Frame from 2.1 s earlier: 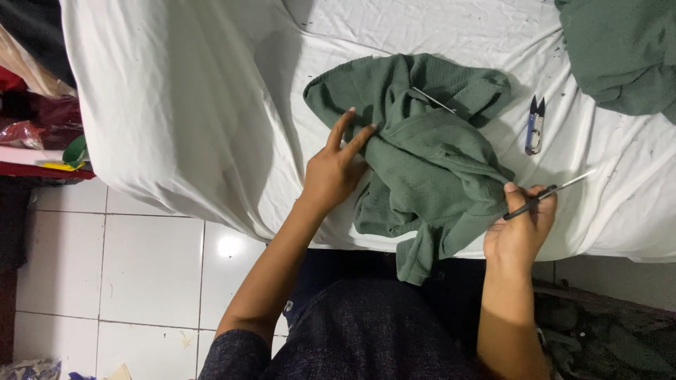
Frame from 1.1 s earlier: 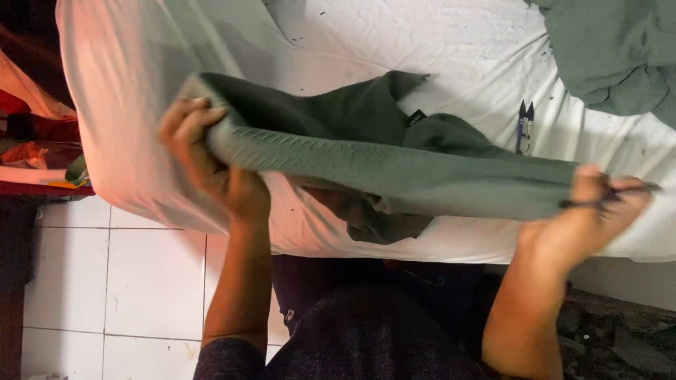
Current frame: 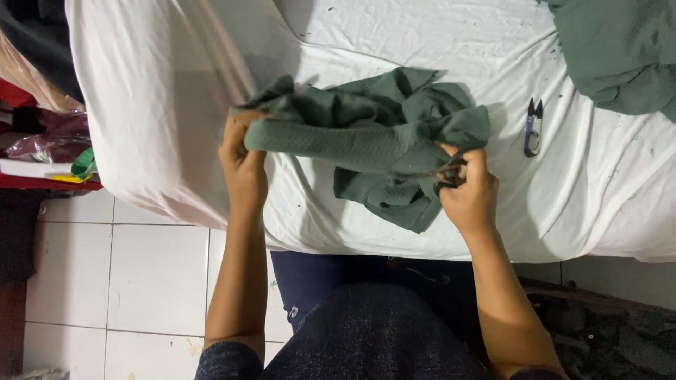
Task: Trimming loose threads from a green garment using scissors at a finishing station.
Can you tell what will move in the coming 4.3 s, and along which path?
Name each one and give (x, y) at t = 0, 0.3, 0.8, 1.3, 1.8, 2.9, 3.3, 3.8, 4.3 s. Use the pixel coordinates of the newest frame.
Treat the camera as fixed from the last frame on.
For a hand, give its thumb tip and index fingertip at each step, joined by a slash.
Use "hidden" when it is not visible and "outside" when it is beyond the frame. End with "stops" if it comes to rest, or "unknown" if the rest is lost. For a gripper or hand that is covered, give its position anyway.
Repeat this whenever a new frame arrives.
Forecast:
green garment with black tag: (375, 137) (371, 148) (387, 167) (388, 162) (357, 102) (414, 153) (434, 155) (441, 154) (448, 149)
black-handled scissors: (441, 172) (487, 189) (441, 208) (405, 182) (559, 122) (469, 204) (447, 217) (535, 198) (430, 202)
left hand: (263, 128)/(267, 117) (260, 170)/(263, 171) (356, 261)/(367, 240) (341, 130)/(310, 100) (187, 82)/(180, 57) (291, 202)/(320, 182) (329, 204)/(347, 188) (236, 155)/(251, 113) (368, 208)/(360, 180)
right hand: (443, 174)/(451, 159) (478, 190)/(493, 185) (422, 204)/(446, 180) (413, 194)/(435, 175) (524, 120)/(569, 110) (441, 193)/(469, 189) (421, 211)/(444, 208) (481, 185)/(517, 181) (407, 210)/(438, 182)

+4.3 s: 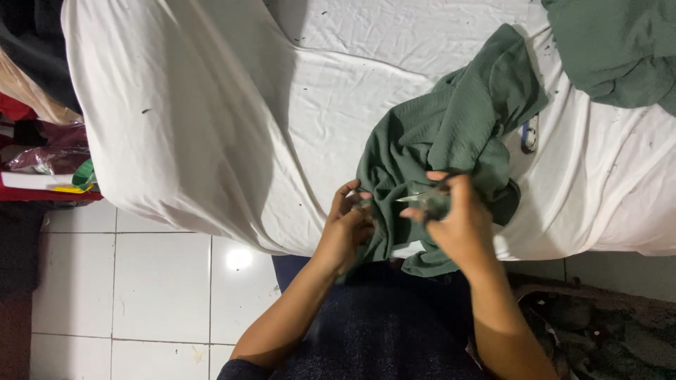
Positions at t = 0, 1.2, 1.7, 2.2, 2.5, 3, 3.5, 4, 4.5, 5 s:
green garment with black tag: (444, 148) (412, 105) (371, 149) (392, 147) (389, 143) (381, 143) (375, 148) (385, 153) (378, 150) (380, 158)
black-handled scissors: (428, 202) (602, 221) (523, 186) (422, 214) (435, 215) (474, 210) (499, 196) (382, 193) (480, 181) (482, 204)
left hand: (366, 210)/(357, 182) (291, 78)/(287, 12) (319, 186)/(306, 166) (351, 202)/(340, 162) (305, 146)/(308, 132) (340, 179)/(328, 158) (341, 210)/(342, 210) (354, 227)/(346, 221) (302, 209)/(299, 214) (322, 248)/(320, 219)
right hand: (405, 211)/(435, 181) (539, 198)/(583, 195) (506, 189)/(532, 182) (402, 214)/(418, 205) (420, 216)/(433, 205) (455, 210)/(474, 202) (469, 197)/(496, 191) (393, 191)/(405, 180) (451, 172)/(474, 162) (444, 209)/(488, 168)

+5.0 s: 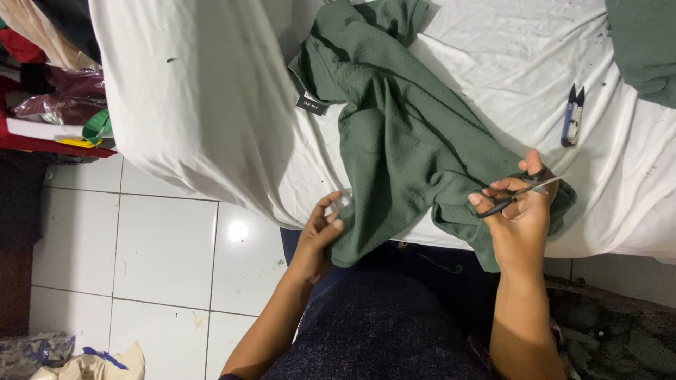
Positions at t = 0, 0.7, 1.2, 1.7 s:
green garment with black tag: (412, 137) (420, 133) (418, 123) (438, 119)
black-handled scissors: (518, 194) (454, 196) (513, 149) (431, 177)
left hand: (343, 225)/(340, 196) (355, 199)/(364, 172) (295, 89)/(300, 76) (392, 258)/(390, 243)
right hand: (475, 196)/(529, 157) (439, 213)/(481, 189) (500, 146)/(528, 134) (412, 181)/(443, 170)

